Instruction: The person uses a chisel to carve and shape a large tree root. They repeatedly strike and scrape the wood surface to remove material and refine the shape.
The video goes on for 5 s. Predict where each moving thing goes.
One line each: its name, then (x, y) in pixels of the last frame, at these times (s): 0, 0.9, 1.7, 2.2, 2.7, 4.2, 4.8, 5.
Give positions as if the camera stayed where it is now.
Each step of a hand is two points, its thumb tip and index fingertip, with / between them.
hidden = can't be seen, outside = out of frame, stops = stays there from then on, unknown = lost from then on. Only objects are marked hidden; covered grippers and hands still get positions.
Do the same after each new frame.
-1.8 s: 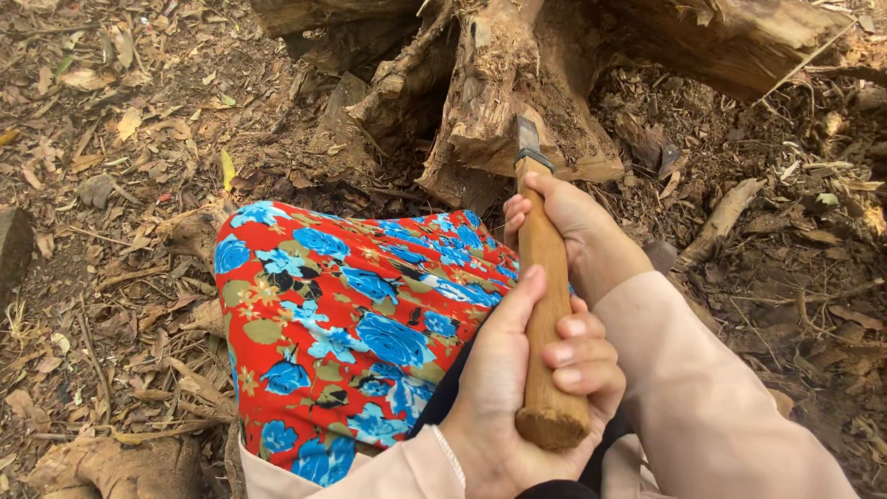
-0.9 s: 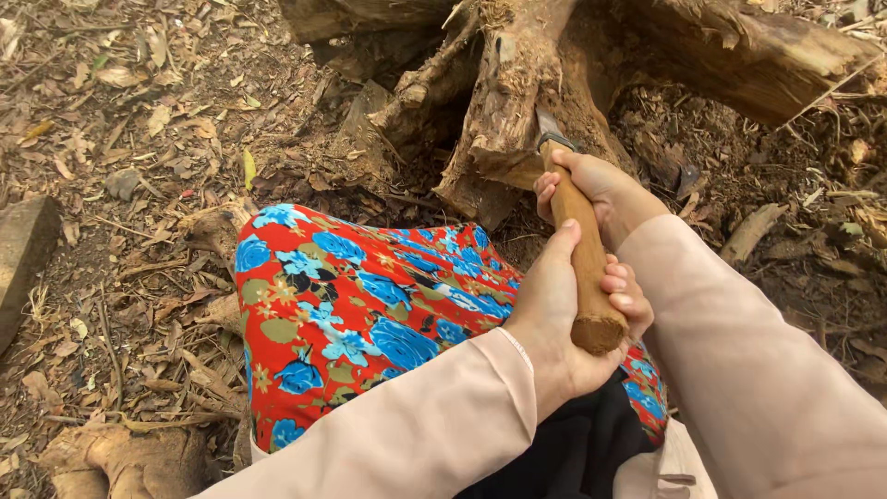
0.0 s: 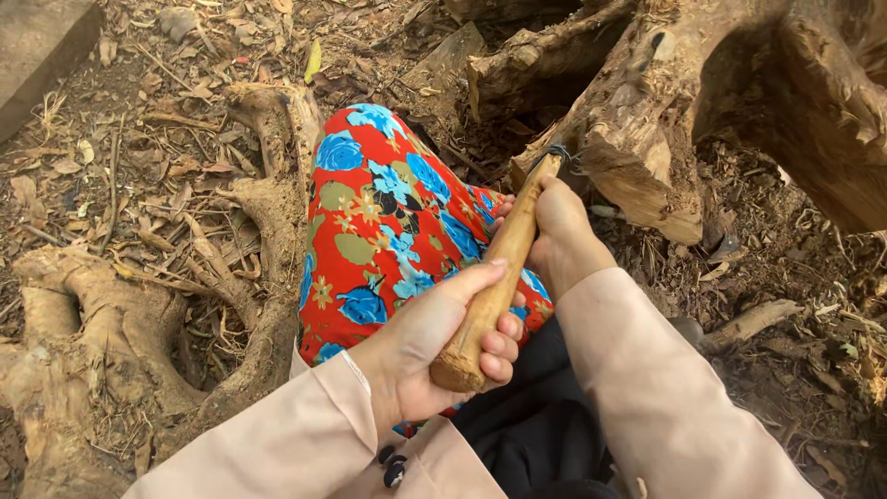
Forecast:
wooden-handled chisel: (516, 238) (560, 177) (540, 265) (560, 276) (556, 268) (537, 197) (565, 158) (535, 178)
left hand: (501, 261)/(520, 297) (569, 180)/(571, 211) (549, 327)/(533, 348) (579, 333)/(568, 359) (571, 326)/(558, 347) (520, 222)/(517, 254) (571, 161)/(573, 196) (522, 186)/(522, 222)
right hand: (550, 170)/(519, 194) (576, 122)/(554, 148) (560, 219)/(528, 235) (571, 218)/(539, 240) (573, 213)/(543, 233) (583, 139)/(548, 159) (580, 103)/(554, 121) (576, 126)/(544, 146)

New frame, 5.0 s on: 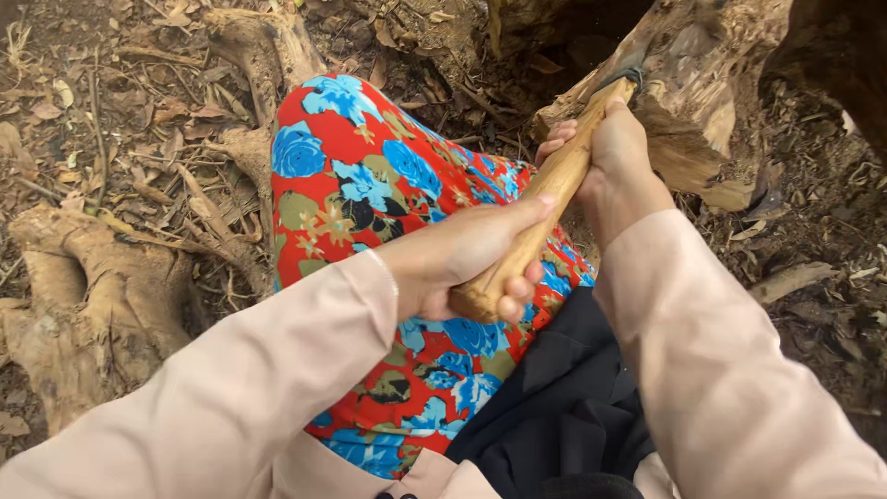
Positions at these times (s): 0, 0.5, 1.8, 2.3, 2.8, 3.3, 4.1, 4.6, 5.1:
wooden-handled chisel: (564, 171) (521, 165) (581, 222) (489, 184) (545, 181) (476, 136) (492, 128) (551, 221) (540, 159)
left hand: (547, 197)/(545, 238) (486, 184)/(474, 231) (564, 286)/(555, 307) (458, 203)/(452, 255) (538, 205)/(530, 263) (438, 145)/(419, 197) (461, 141)/(438, 191) (531, 268)/(520, 302) (531, 176)/(524, 220)
right hand: (621, 92)/(577, 120) (590, 104)/(544, 123) (631, 126)/(585, 155) (555, 125)/(530, 137) (607, 109)/(560, 128) (561, 88)/(520, 102) (568, 81)/(542, 86) (613, 138)/(566, 161) (617, 82)/(571, 109)

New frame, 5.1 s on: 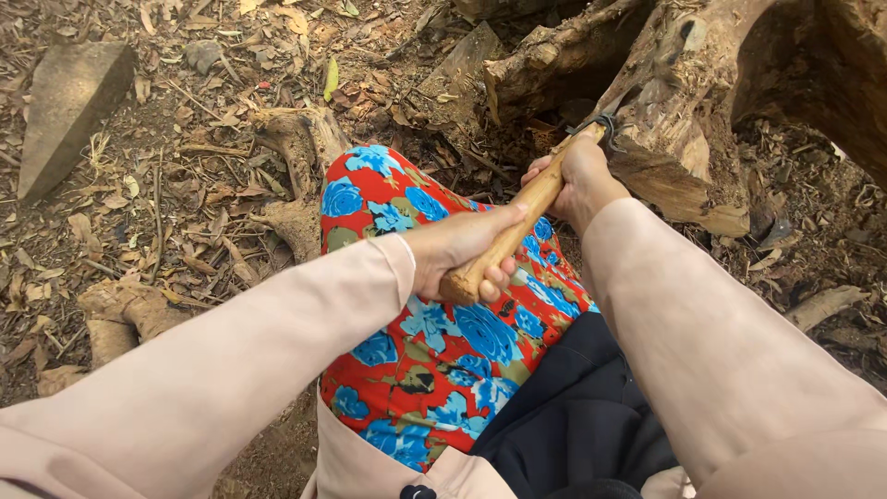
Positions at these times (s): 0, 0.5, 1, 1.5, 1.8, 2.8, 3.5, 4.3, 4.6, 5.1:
wooden-handled chisel: (538, 194) (580, 215) (644, 232) (680, 227) (654, 233) (568, 262) (492, 182) (532, 213) (597, 230) (528, 288)
left hand: (528, 203)/(527, 242) (564, 252)/(569, 288) (636, 266)/(656, 308) (697, 262)/(718, 299) (656, 261)/(681, 304) (546, 290)/(560, 330) (452, 186)/(456, 241) (511, 227)/(518, 282) (592, 248)/(605, 285) (487, 311)/(511, 359)
right hand: (597, 128)/(561, 153) (618, 136)/(591, 164) (657, 145)/(635, 174) (680, 135)/(650, 163) (661, 144)/(642, 165) (593, 184)/(572, 206) (558, 127)/(530, 144) (581, 146)/(555, 164) (610, 149)/(592, 181) (559, 214)/(546, 235)

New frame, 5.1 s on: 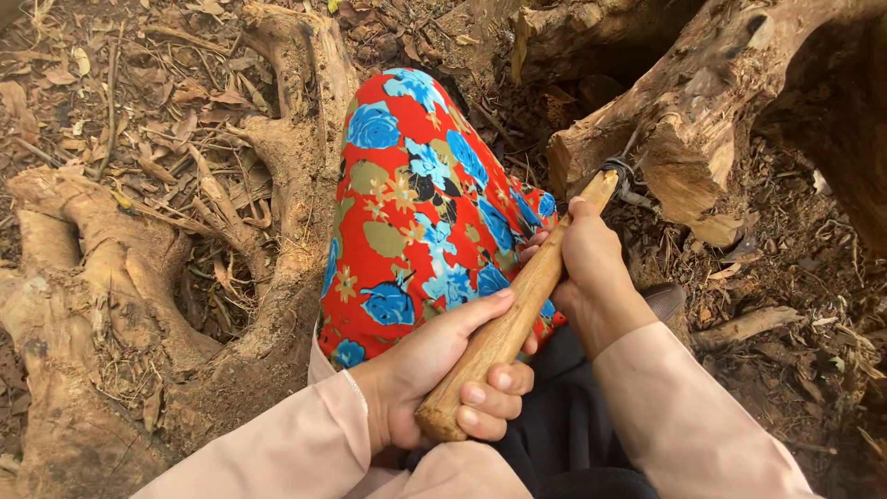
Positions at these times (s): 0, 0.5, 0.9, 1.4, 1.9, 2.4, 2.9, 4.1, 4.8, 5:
wooden-handled chisel: (541, 273) (547, 296) (551, 303) (559, 277) (583, 242) (612, 261) (540, 287) (583, 239) (580, 268) (604, 251)
left hand: (504, 293)/(522, 346) (510, 331)/(517, 385) (518, 346)/(526, 402) (530, 296)/(538, 354) (578, 252)/(584, 300) (614, 276)/(626, 320) (512, 311)/(517, 368) (572, 246)/(579, 297) (570, 307)/(560, 360) (601, 268)/(618, 321)
right hand: (579, 201)/(561, 220) (594, 217)/(564, 243) (595, 226)/(563, 249) (605, 193)/(575, 217) (623, 170)/(596, 185) (636, 179)/(611, 199) (588, 212)/(565, 226) (617, 165)/(594, 185) (628, 187)/(593, 211) (632, 173)/(611, 193)

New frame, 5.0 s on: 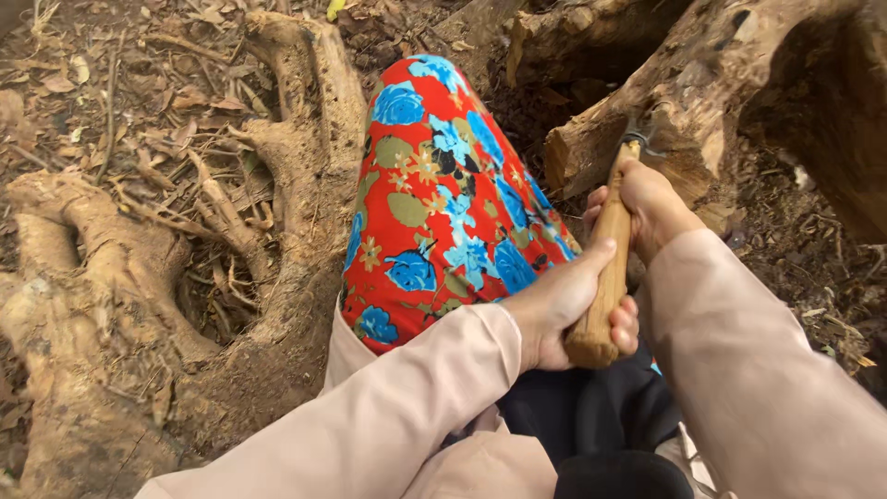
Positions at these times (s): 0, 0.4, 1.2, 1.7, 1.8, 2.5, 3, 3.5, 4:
wooden-handled chisel: (613, 229) (603, 270) (575, 240) (625, 290) (619, 286) (623, 285) (634, 266) (661, 259) (635, 225)
left hand: (615, 239)/(633, 289) (570, 322)/(565, 367) (550, 273)/(548, 325) (610, 399)/(579, 370) (618, 386)/(607, 399) (654, 426)/(633, 411) (685, 350)/(677, 364) (688, 340)/(674, 353) (663, 269)/(649, 301)
right hand: (633, 157)/(613, 178) (659, 175)/(619, 204) (622, 157)/(579, 182) (669, 210)/(634, 215) (660, 207)/(628, 212) (640, 194)/(628, 201) (649, 171)/(633, 184) (659, 186)/(649, 196) (676, 127)/(625, 146)

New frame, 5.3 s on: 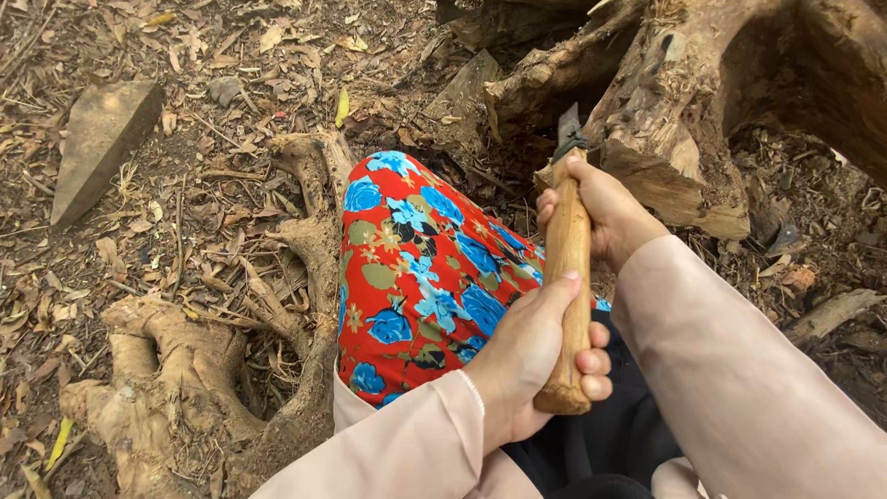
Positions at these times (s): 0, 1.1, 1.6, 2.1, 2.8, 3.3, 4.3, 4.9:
wooden-handled chisel: (568, 247) (507, 248) (472, 222) (506, 238) (511, 239) (556, 271) (528, 249) (532, 264)
left hand: (572, 277)/(580, 300) (503, 284)/(504, 266) (437, 247)/(445, 239) (489, 261)/(489, 256) (491, 270)/(490, 259) (569, 308)/(560, 293) (514, 302)/(502, 265) (522, 325)/(503, 288)
right hand: (572, 159)/(555, 186) (543, 207)/(520, 222) (514, 192)/(492, 201) (539, 199)/(516, 215) (551, 205)/(523, 215) (573, 222)/(560, 235) (563, 201)/(534, 218) (572, 213)/(543, 238)

